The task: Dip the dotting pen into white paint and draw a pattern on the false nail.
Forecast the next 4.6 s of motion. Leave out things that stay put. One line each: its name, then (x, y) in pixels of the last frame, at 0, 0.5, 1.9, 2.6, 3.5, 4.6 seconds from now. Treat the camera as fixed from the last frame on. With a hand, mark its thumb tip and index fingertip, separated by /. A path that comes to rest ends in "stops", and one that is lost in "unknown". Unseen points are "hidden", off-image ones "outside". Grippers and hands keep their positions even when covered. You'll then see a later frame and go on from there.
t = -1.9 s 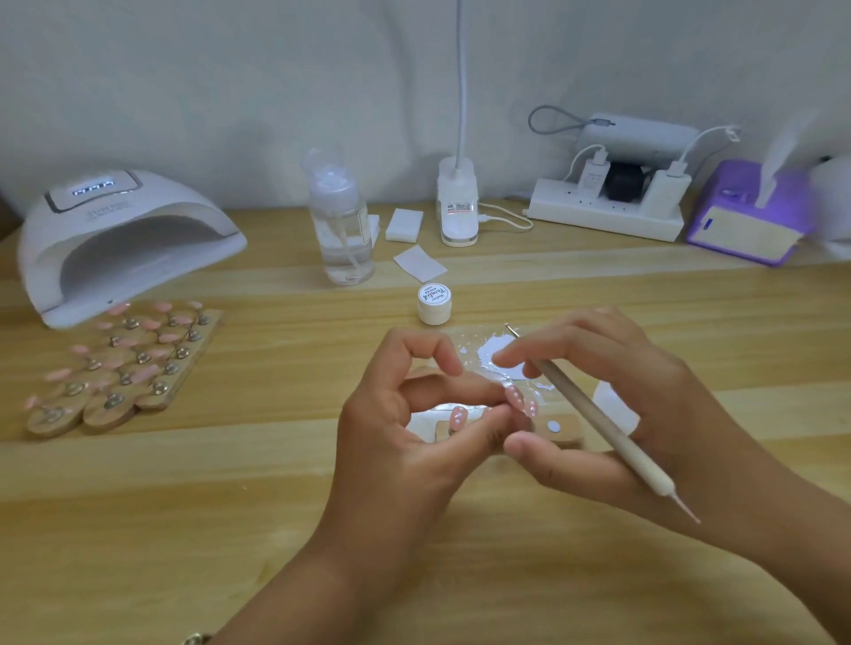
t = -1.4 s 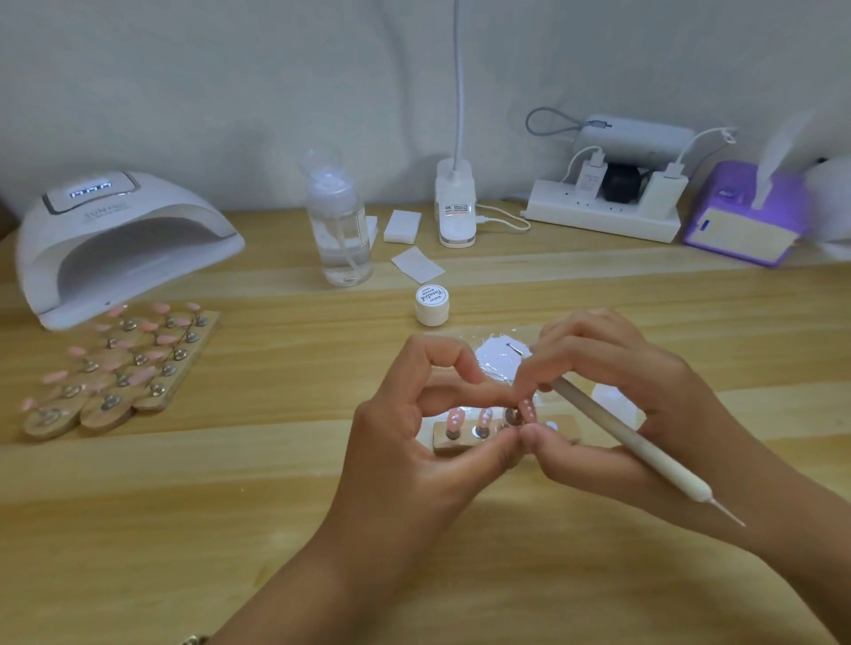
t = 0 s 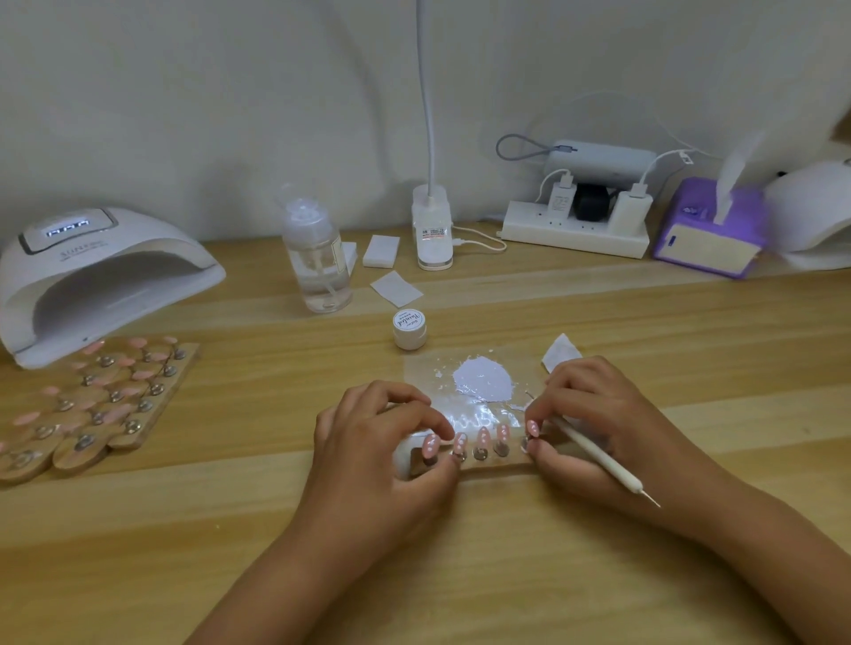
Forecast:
white dotting pen: (594, 452) (593, 452) (590, 453) (568, 441) (573, 431) (566, 438)
left hand: (461, 458)/(459, 445) (488, 459)/(475, 447) (496, 447)/(486, 447) (489, 453)/(480, 448) (496, 454)/(485, 449) (463, 466)/(465, 450)
right hand: (531, 444)/(527, 439) (531, 447)/(529, 441) (529, 449)/(528, 443) (501, 455)/(497, 440) (498, 461)/(499, 433) (495, 447)/(500, 445)

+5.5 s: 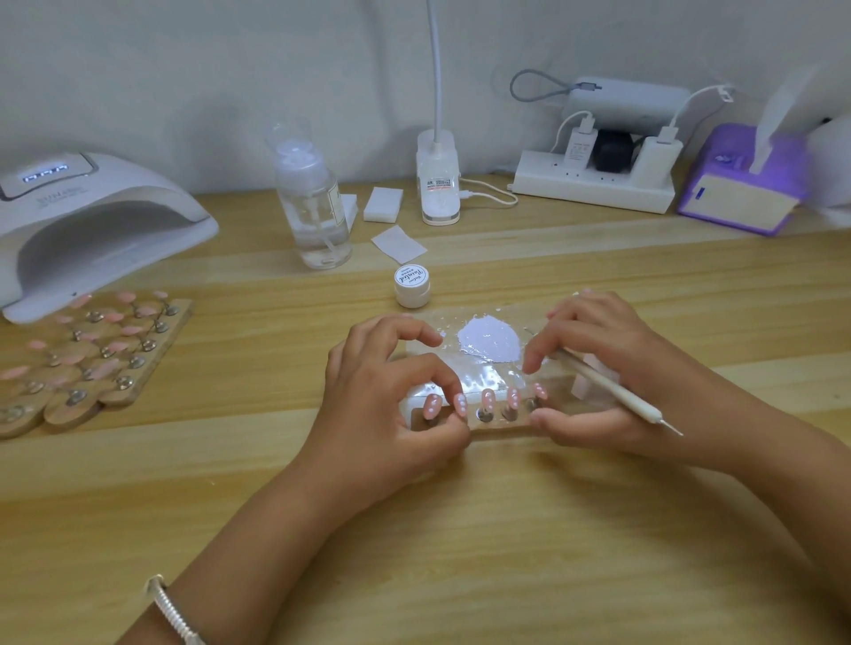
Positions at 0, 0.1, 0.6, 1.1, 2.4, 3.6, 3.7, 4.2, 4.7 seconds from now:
white dotting pen: (610, 386) (620, 387) (612, 403) (615, 406) (586, 402) stops
wooden nail holder strip: (485, 418) (485, 418) (485, 418) (485, 418) (496, 418) (497, 420) (498, 420) (496, 422) (503, 420)
left hand: (468, 417)/(465, 407) (466, 419)/(463, 407) (499, 420)/(497, 408) (497, 419)/(489, 409) (480, 442)/(472, 420) (454, 444)/(442, 409) (448, 441)/(436, 407) (441, 452)/(426, 425) (438, 411)/(428, 403)
right hand: (530, 418)/(525, 369) (539, 418)/(538, 380) (536, 417)/(536, 403) (540, 412)/(536, 397) (604, 355)/(565, 350) (583, 370)/(603, 380) (584, 371)/(604, 380) (586, 368)/(606, 377) (578, 422)/(559, 393)

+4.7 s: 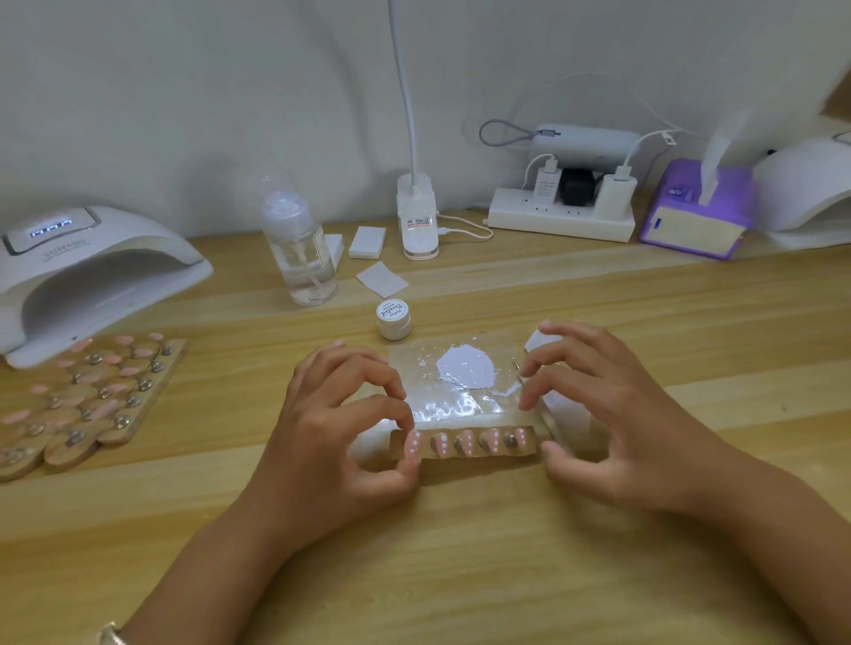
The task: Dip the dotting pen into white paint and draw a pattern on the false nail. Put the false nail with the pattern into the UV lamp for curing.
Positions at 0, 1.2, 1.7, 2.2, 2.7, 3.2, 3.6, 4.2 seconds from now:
wooden nail holder strip: (464, 444) (464, 422) (601, 325) (790, 283) (784, 291) outside outside outside
left hand: (415, 438)/(406, 431) (420, 429)/(407, 424) (545, 365)/(537, 358) (760, 298)/(732, 309) (738, 301)/(719, 284) (729, 308)/(703, 284) (742, 354)/(727, 310) (732, 363)/(726, 311)
right hand: (543, 442)/(527, 416) (510, 446)/(515, 417) (692, 323)/(693, 259) outside (796, 317)/(797, 294) outside outside outside

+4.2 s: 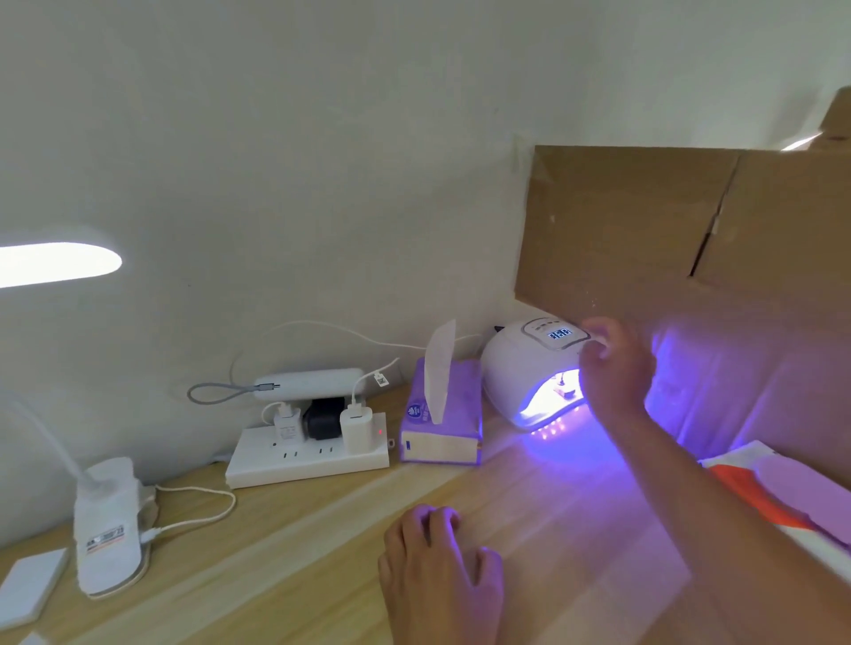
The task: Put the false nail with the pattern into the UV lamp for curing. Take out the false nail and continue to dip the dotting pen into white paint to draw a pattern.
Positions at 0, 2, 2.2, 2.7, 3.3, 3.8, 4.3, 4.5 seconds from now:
right hand: (597, 346)/(586, 325) outside outside outside outside outside outside outside

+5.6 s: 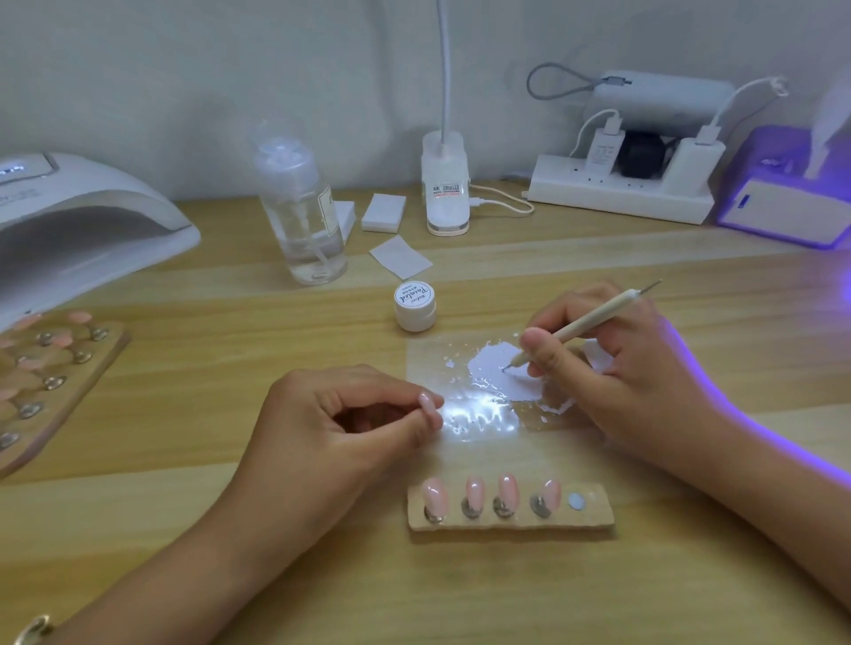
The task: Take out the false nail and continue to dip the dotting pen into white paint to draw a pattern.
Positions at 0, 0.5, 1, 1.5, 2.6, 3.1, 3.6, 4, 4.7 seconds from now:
white dotting pen: (581, 324) (594, 318) (647, 322) (603, 385) (588, 391) (596, 374) (600, 323) (597, 327) (592, 383)
pink false nail on metal stand: (428, 406) (434, 410) (453, 420) (465, 427) (465, 426) (464, 422) (459, 421) (457, 420) (466, 425)
left hand: (455, 419)/(448, 408) (449, 423)/(453, 415) (463, 436)/(467, 431) (462, 442)/(466, 439) (466, 441)/(474, 437) (464, 439)/(468, 432) (464, 436)/(468, 437) (461, 432)/(464, 436) (464, 436)/(472, 435)
right hand: (521, 327)/(532, 362) (528, 317)/(537, 351) (540, 289)/(535, 302) (476, 338)/(484, 398) (459, 357)/(471, 414) (490, 325)/(493, 388) (519, 279)/(511, 331) (513, 295)/(521, 348) (476, 330)/(483, 393)

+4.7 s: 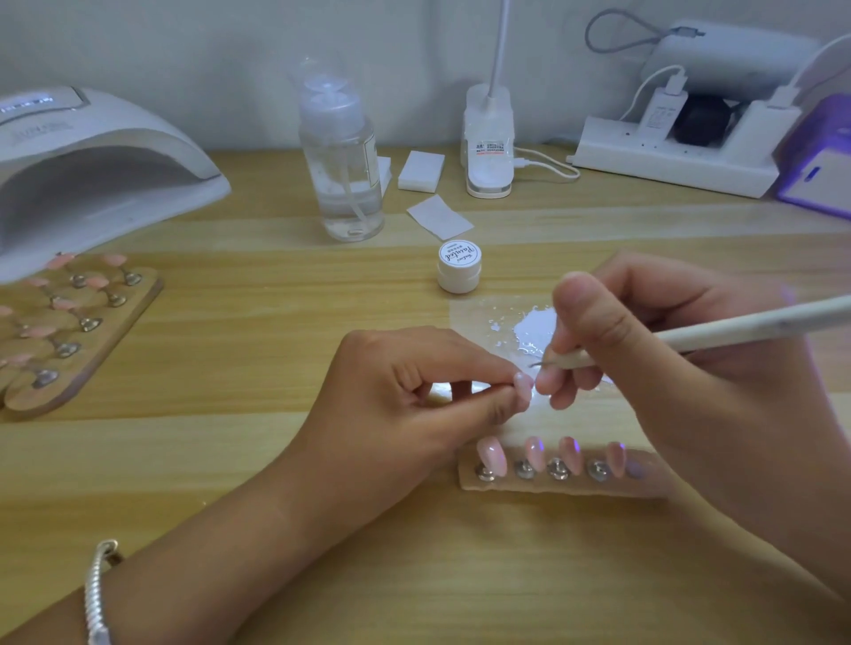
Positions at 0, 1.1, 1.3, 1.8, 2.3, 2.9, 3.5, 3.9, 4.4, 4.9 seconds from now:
white dotting pen: (705, 334) (689, 343) (690, 342) (738, 262) (725, 261) (669, 300) (727, 318) (713, 339) (705, 340) (705, 338)
right hand: (571, 272)/(560, 347) (531, 307)/(540, 365) (542, 306)/(539, 363) (599, 216)/(610, 284) (578, 259)/(621, 290) (573, 271)/(584, 318) (590, 263)/(594, 336) (560, 290)/(559, 357) (530, 301)/(548, 367) (532, 310)/(546, 366)

